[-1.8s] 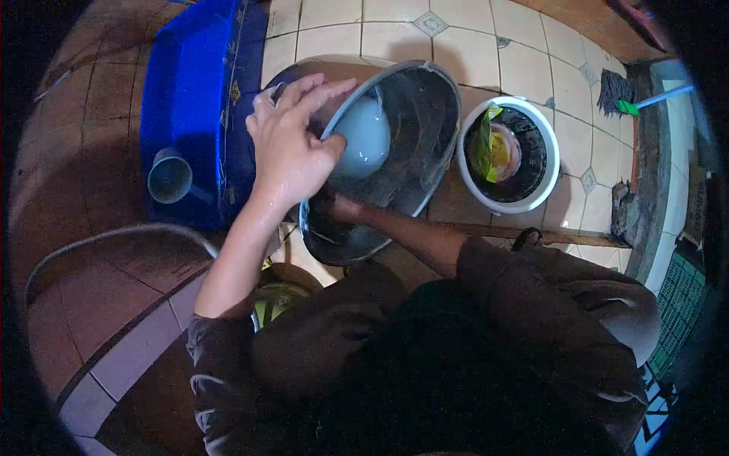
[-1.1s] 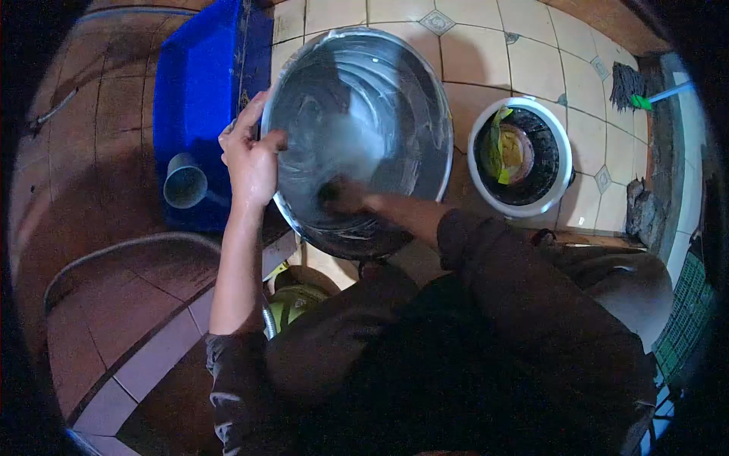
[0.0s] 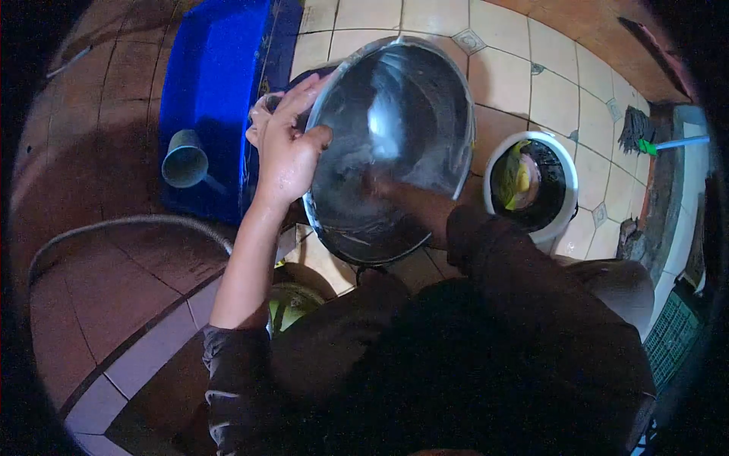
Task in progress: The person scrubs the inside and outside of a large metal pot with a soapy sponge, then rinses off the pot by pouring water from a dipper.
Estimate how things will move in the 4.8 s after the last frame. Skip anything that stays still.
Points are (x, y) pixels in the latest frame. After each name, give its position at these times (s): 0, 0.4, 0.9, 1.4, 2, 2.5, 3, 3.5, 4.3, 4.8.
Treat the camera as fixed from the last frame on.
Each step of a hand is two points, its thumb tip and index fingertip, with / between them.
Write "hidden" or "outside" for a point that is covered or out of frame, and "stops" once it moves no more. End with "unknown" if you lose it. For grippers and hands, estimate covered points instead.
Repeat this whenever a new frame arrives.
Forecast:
large metal pot: (387, 150) (393, 151) (376, 122) (378, 136) (382, 149) (372, 134) (370, 131) (366, 129) (362, 139) (357, 144)
green scrubbing sponge: (367, 182) (348, 129) (329, 74) (359, 178) (414, 162) (409, 129) (348, 197) (370, 60) (345, 59) (339, 203)
left hand: (326, 135)/(328, 84) (331, 127)/(331, 78) (304, 94)/(301, 56) (308, 108)/(310, 64) (315, 119)/(314, 72) (294, 105)/(289, 60) (274, 84)/(264, 70) (282, 62)/(283, 39) (293, 65)/(299, 37) (286, 75)/(286, 48)
right hand: (360, 179)/(357, 172) (303, 193)/(296, 189) (348, 79)/(337, 74) (363, 186)/(361, 179) (425, 167)/(417, 153) (415, 136)/(410, 115) (354, 210)/(354, 178) (378, 66)/(359, 56) (377, 63)/(363, 62) (333, 196)/(326, 184)

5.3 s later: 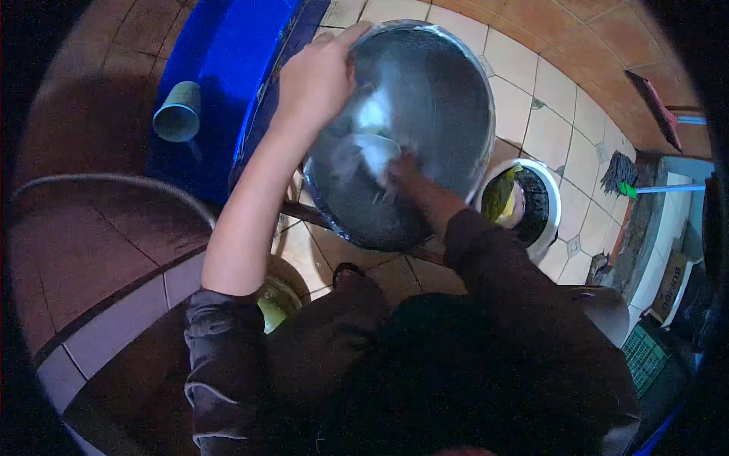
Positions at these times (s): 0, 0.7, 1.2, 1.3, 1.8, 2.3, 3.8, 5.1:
large metal pot: (396, 135) (414, 129) (428, 133) (423, 134) (421, 130) (407, 122) (398, 108) (383, 112)
green scrubbing sponge: (390, 174) (408, 120) (357, 182) (342, 182) (457, 93) (391, 206) (446, 181) (469, 70)
left hand: (346, 59)/(364, 25) (363, 52)/(386, 20) (381, 52)/(408, 24) (373, 49)/(401, 20) (366, 37)/(399, 9) (356, 33)/(377, 7) (319, 28)/(334, 3) (297, 43)/(305, 15)
right hand: (379, 155)/(386, 143) (400, 125)/(399, 115) (330, 162)/(337, 154) (315, 171)/(316, 165) (475, 125)/(463, 108) (404, 212)/(406, 191) (458, 193)/(459, 165) (475, 85)/(479, 64)

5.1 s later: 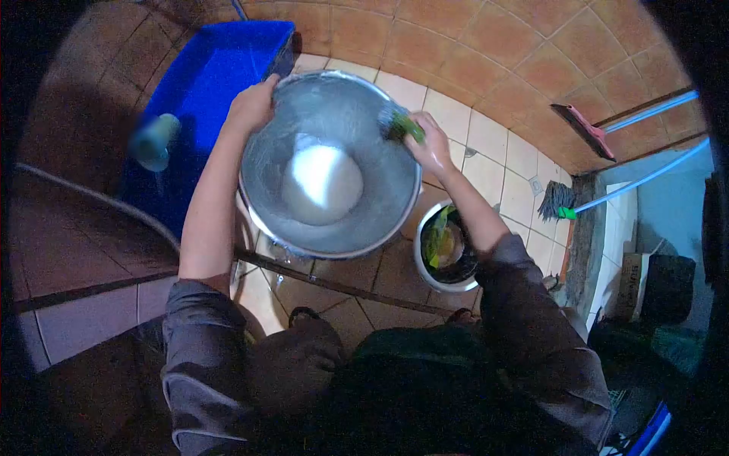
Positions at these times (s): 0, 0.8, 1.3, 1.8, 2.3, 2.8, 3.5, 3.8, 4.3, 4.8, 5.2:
large metal pot: (330, 164) (332, 184) (341, 191) (362, 185) (356, 187) (365, 189) (357, 194) (362, 196) (365, 206) (333, 183) (346, 200)
green scrubbing sponge: (400, 125) (385, 220) (372, 225) (321, 238) (396, 199) (377, 168) (332, 231) (324, 240) (310, 256) (379, 202) (366, 194)
left hand: (267, 102)/(277, 79) (286, 109)/(299, 82) (308, 111)/(321, 91) (332, 100)/(342, 86) (334, 106)/(351, 87) (343, 107)/(359, 89) (349, 120)/(367, 103) (362, 122)/(377, 107) (353, 119)/(361, 109) (250, 165)/(239, 137) (305, 131)/(313, 102)
right hand: (405, 138)/(408, 119) (383, 239)/(389, 217) (371, 226)/(367, 210) (333, 254)/(336, 235) (383, 206)/(381, 188) (385, 187)/(375, 173) (331, 235)/(326, 219) (362, 159)/(352, 144) (300, 261)/(301, 259) (391, 210)/(393, 192) (382, 206)/(384, 186)

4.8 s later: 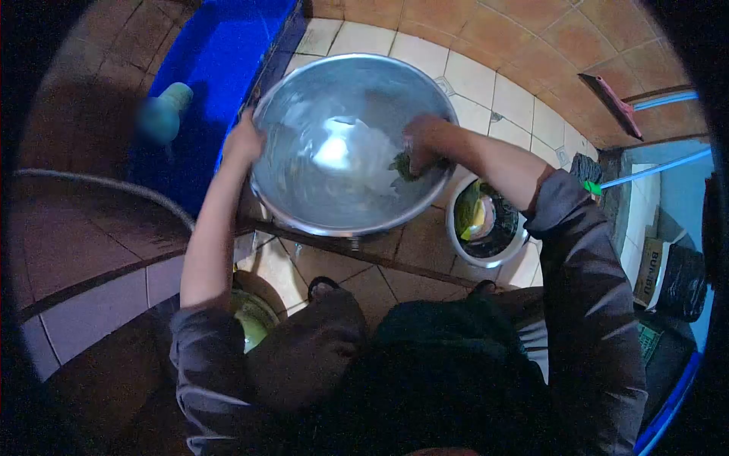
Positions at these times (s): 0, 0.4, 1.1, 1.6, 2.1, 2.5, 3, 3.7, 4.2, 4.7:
large metal pot: (354, 146) (369, 163) (375, 138) (352, 137) (356, 120) (353, 122) (349, 117) (347, 112) (354, 105) (354, 113)
green scrubbing sponge: (404, 165) (391, 157) (378, 196) (362, 165) (277, 168) (365, 81) (291, 177) (302, 178) (343, 172) (393, 78)
left hand: (263, 131)/(250, 102) (322, 91)/(330, 59) (319, 92)/(319, 72) (307, 93)/(334, 58) (315, 63)/(335, 39) (317, 63)/(336, 41) (314, 61)/(338, 39) (316, 53)/(334, 33) (322, 41)/(336, 19) (325, 49)/(347, 30)
right hand: (418, 174)/(420, 155) (409, 169)/(410, 148) (384, 203)/(389, 185) (366, 162)/(363, 147) (281, 182)/(276, 186) (382, 116)/(373, 102) (303, 174)/(305, 170) (311, 174)/(317, 160) (344, 177)/(354, 157) (397, 91)/(387, 81)

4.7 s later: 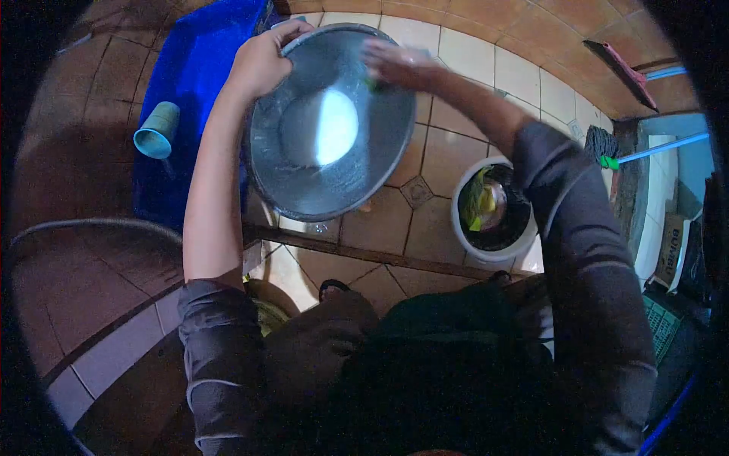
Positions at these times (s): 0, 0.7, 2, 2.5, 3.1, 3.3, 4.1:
large metal pot: (330, 121) (317, 120) (309, 101) (329, 111) (334, 171) (340, 184) (343, 173)
green scrubbing sponge: (375, 71) (334, 142) (326, 81) (343, 121) (365, 171) (356, 177) (322, 203)
left hand: (286, 58)/(306, 33) (272, 67)/(287, 37) (255, 59)/(267, 27) (292, 55)/(307, 29) (266, 129)/(281, 89) (295, 133)/(314, 95) (289, 123)/(310, 85)
right hand: (381, 84)/(369, 75) (336, 137)/(335, 128) (327, 95)/(328, 82) (283, 167)/(288, 172) (360, 174)/(366, 159) (329, 174)/(338, 162) (316, 199)/(320, 187)

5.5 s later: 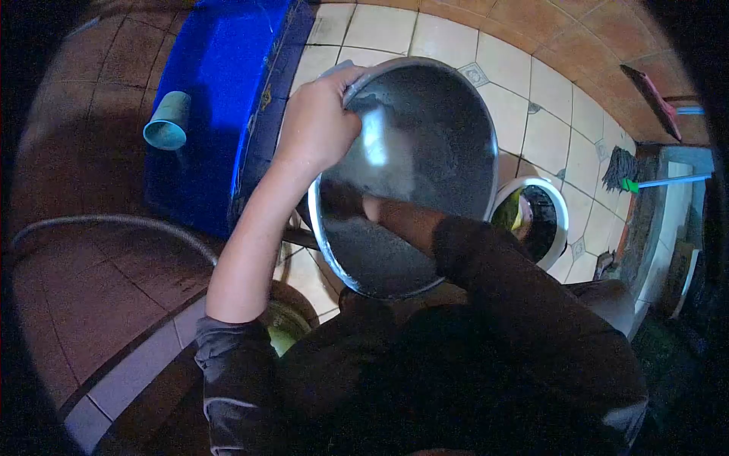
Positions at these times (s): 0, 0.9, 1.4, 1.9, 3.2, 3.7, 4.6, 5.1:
large metal pot: (401, 177) (404, 175) (400, 177) (404, 188) (419, 203) (404, 185) (409, 161) (408, 187)
green scrubbing sponge: (337, 199) (339, 183) (341, 174) (346, 191) (394, 228) (369, 243) (373, 213) (425, 251)
left hand: (341, 115)/(364, 75) (336, 113)/(356, 77) (339, 112)/(354, 78) (352, 115)/(377, 80) (380, 116)/(390, 91) (348, 94)/(351, 81) (336, 78)/(336, 86) (336, 161)/(287, 121)
right hand: (334, 193)/(337, 182) (334, 170)/(337, 160) (342, 174)/(344, 165) (349, 185)/(351, 171) (378, 228)/(376, 213) (335, 222)/(345, 203) (372, 239)/(389, 203) (422, 261)/(422, 237)

